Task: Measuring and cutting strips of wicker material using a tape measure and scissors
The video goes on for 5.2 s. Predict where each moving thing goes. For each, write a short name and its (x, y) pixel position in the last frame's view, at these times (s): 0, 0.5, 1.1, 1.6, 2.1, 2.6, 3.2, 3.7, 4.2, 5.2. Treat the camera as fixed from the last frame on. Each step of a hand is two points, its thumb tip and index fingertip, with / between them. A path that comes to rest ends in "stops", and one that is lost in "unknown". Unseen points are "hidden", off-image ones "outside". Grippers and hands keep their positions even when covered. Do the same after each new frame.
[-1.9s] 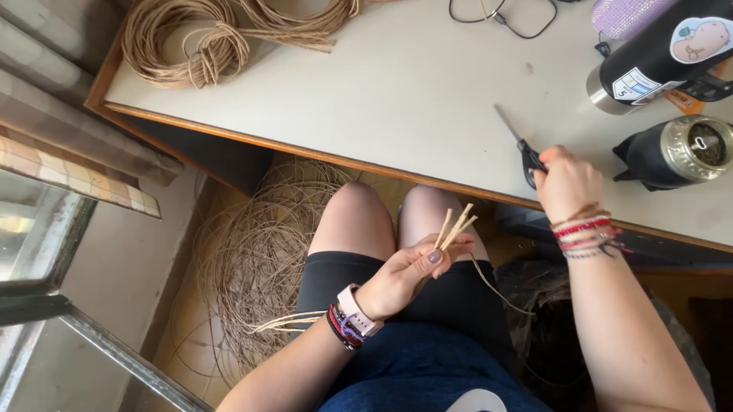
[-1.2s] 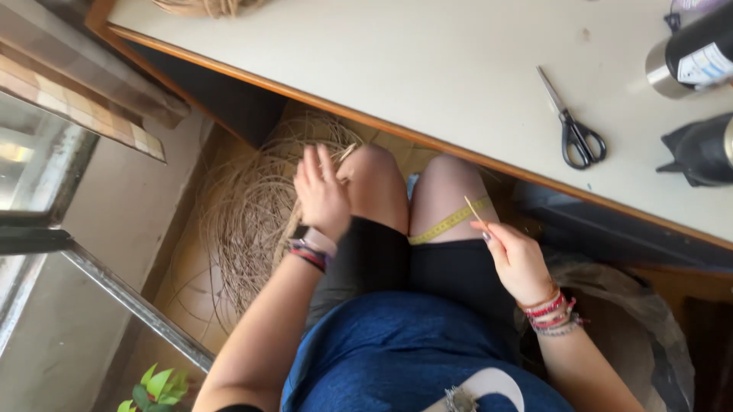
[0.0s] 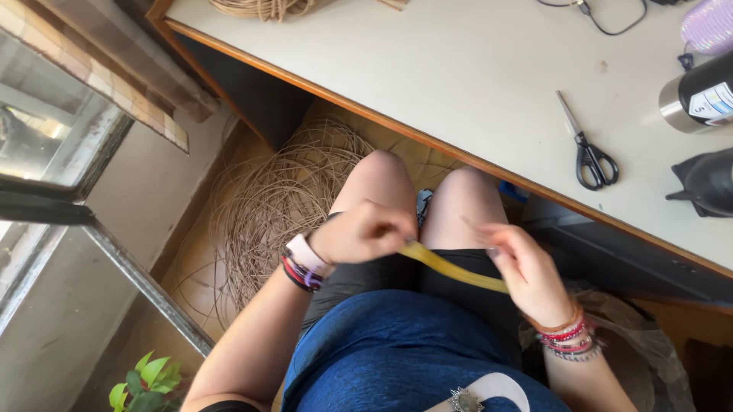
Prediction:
yellow tape measure: (449, 269) (413, 242) (415, 232) (409, 248) (436, 259) (449, 288) (445, 282) (470, 297) (483, 294) (458, 287)
long wicker strand: (481, 235) (403, 239) (413, 228) (409, 250) (438, 253) (460, 282) (455, 273) (493, 292) (505, 285) (492, 277)
left hand: (404, 242)/(416, 240) (401, 240)/(404, 232) (341, 185)/(346, 186) (353, 206)/(344, 164) (354, 225)/(358, 232) (456, 277)/(457, 254) (368, 258)/(358, 270) (488, 297)/(483, 281) (449, 277)/(444, 284) (450, 282)/(452, 269)
right hand: (486, 242)/(482, 233) (436, 249)/(433, 250) (486, 268)/(474, 276) (474, 278)/(465, 286) (520, 287)/(506, 286) (494, 296)/(484, 301) (540, 304)/(533, 301) (511, 305)/(506, 303) (546, 304)/(538, 299) (534, 293)/(531, 287)

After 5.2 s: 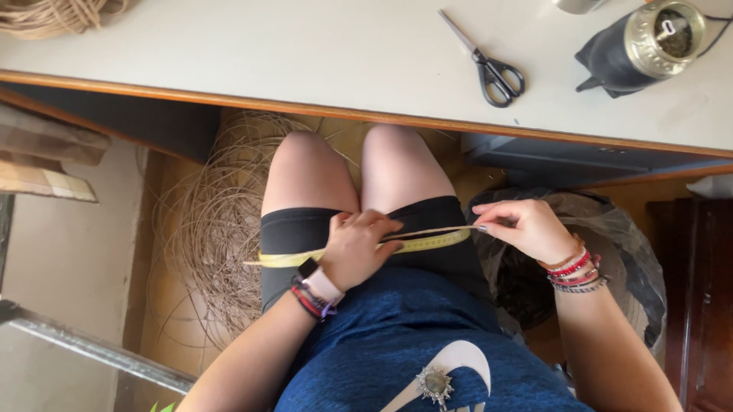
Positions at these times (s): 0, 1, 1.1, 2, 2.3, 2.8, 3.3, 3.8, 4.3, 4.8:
yellow tape measure: (412, 245) (363, 256) stops
long wicker strand: (429, 231) (365, 190) (357, 189) (404, 187) (426, 228) (383, 208) (407, 198) (417, 181) (378, 145) (355, 177)
left hand: (399, 244)/(398, 230) (314, 161)/(327, 170) (244, 154)/(255, 157) (284, 194)/(283, 195) (420, 251)/(414, 216) (350, 220)/(339, 166) (343, 205)/(325, 215) (407, 191)/(413, 195) (377, 151)/(402, 173) (140, 102)/(157, 106)
right hand: (482, 227)/(477, 222) (407, 210)/(404, 216) (444, 213)/(438, 210) (547, 193)/(531, 208) (428, 227)/(424, 235) (457, 205)/(446, 213) (480, 201)/(468, 213) (454, 180)/(444, 188) (387, 185)/(386, 164) (479, 197)/(483, 216)

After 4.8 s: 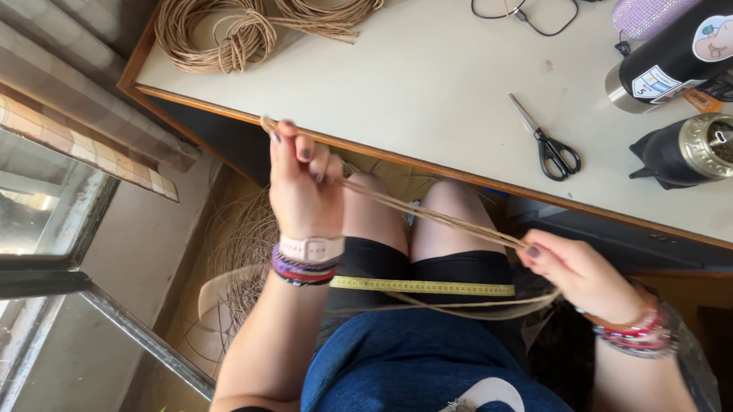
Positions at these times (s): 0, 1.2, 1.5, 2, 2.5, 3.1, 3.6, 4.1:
yellow tape measure: (412, 286) (412, 286) (412, 286) (412, 286) (412, 286) (412, 286) (348, 294) (341, 308)
long wicker strand: (424, 214) (461, 268) (453, 237) (369, 254) (441, 239) (369, 221) (370, 232) (439, 216)
left hand: (278, 129)/(291, 134) (448, 271)/(433, 277) (365, 231)/(378, 228) (469, 264)/(480, 222) (391, 240)/(396, 239) (335, 256)/(323, 222) (388, 281)/(382, 272) (350, 255)/(340, 269)
right hand: (529, 253)/(530, 272) (480, 271)/(468, 275) (545, 267)/(530, 253) (475, 258)/(481, 267) (496, 248)/(480, 248) (433, 223)/(434, 224) (410, 251)/(411, 256) (522, 267)/(502, 260)

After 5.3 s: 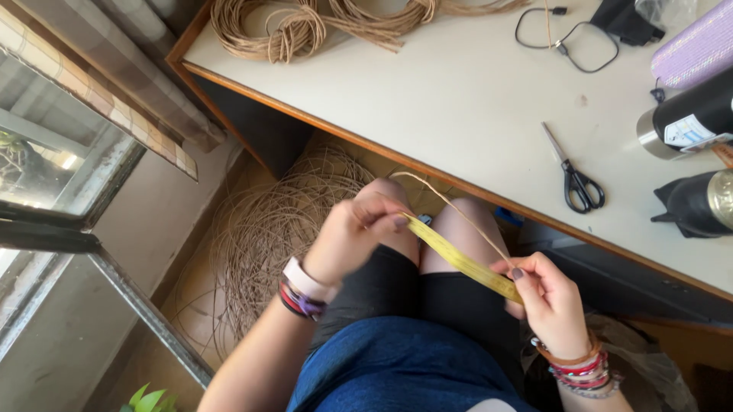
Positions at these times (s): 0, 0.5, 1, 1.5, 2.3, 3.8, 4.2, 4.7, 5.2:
yellow tape measure: (460, 260) (459, 264) (453, 251) (434, 258) (449, 264) (444, 294) (434, 308) (433, 292) (433, 292)
long wicker strand: (464, 215) (391, 226) (392, 208) (418, 242) (445, 258) (442, 288) (430, 301) (403, 277) (523, 231)
left hand: (403, 220)/(410, 219) (453, 265)/(462, 263) (410, 217)/(410, 234) (347, 200)/(325, 200) (360, 224)/(354, 224) (373, 273)/(370, 277) (365, 289)/(360, 296) (490, 284)/(479, 295) (504, 232)/(503, 240)
right hand: (514, 272)/(501, 273) (463, 257)/(457, 241) (496, 271)/(486, 263) (527, 292)/(515, 288) (539, 297)/(529, 293) (514, 305)/(507, 303) (496, 312)/(491, 308) (502, 293)/(502, 292) (580, 207)/(592, 176)

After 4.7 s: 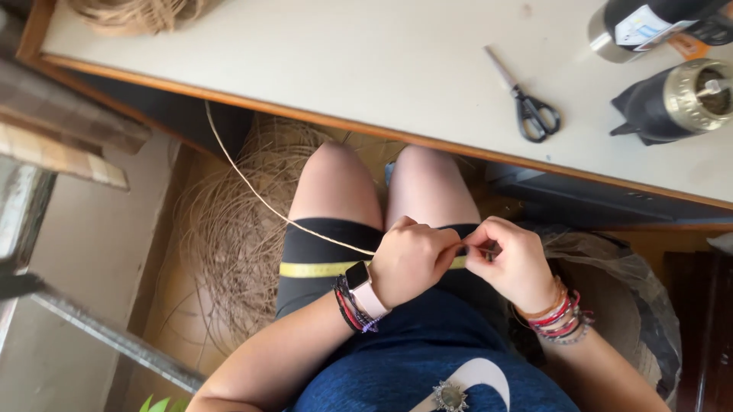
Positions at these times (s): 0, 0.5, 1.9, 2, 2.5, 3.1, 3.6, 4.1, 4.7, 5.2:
black-handled scissors: (520, 96) (518, 100) (428, 226) (430, 223) (473, 118) (476, 110) stops
long wicker strand: (364, 252) (480, 177) (412, 208) (415, 206) (430, 178) (452, 180) (426, 201) (390, 203) (415, 206) (425, 214)
left hand: (454, 241)/(444, 255) (461, 183)/(461, 191) (406, 223)/(406, 246) (407, 217)/(409, 236) (422, 190)/(423, 207) (457, 180)/(459, 185) (439, 199)/(435, 200) (283, 176)/(264, 155) (317, 213)/(302, 222) (337, 223)/(347, 187)
right hand: (470, 245)/(468, 246) (538, 136)/(547, 100) (430, 260)/(421, 255) (429, 259)/(421, 254) (489, 144)/(485, 123) (468, 190)/(452, 204) (430, 222)/(444, 255) (505, 223)/(491, 230) (557, 225)/(552, 227) (535, 224)/(523, 231)

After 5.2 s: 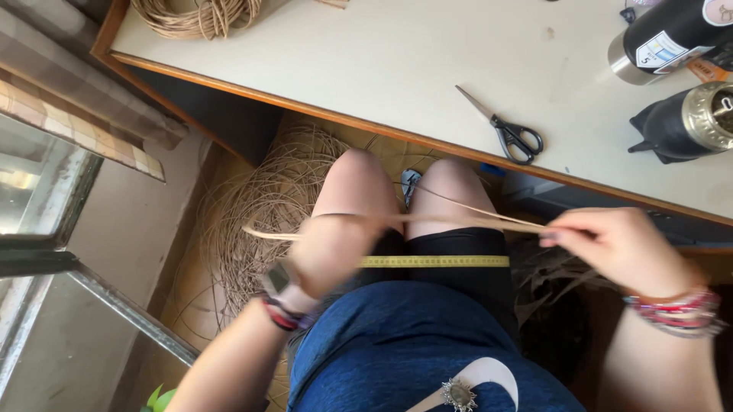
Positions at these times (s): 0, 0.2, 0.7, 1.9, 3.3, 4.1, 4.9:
long wicker strand: (447, 220) (447, 206) (452, 212) (460, 211) (451, 226) (485, 253) (464, 219)
left hand: (362, 223)/(374, 189) (347, 219)/(335, 220) (333, 216)/(324, 221) (347, 214)/(342, 217) (391, 214)/(386, 186) (474, 256)/(465, 243) (371, 211)/(365, 240)
right hand: (554, 235)/(542, 241) (563, 238)/(552, 242) (589, 232)/(580, 235) (586, 239)/(573, 239) (519, 244)/(510, 242) (499, 254)/(495, 252) (551, 238)/(541, 234)

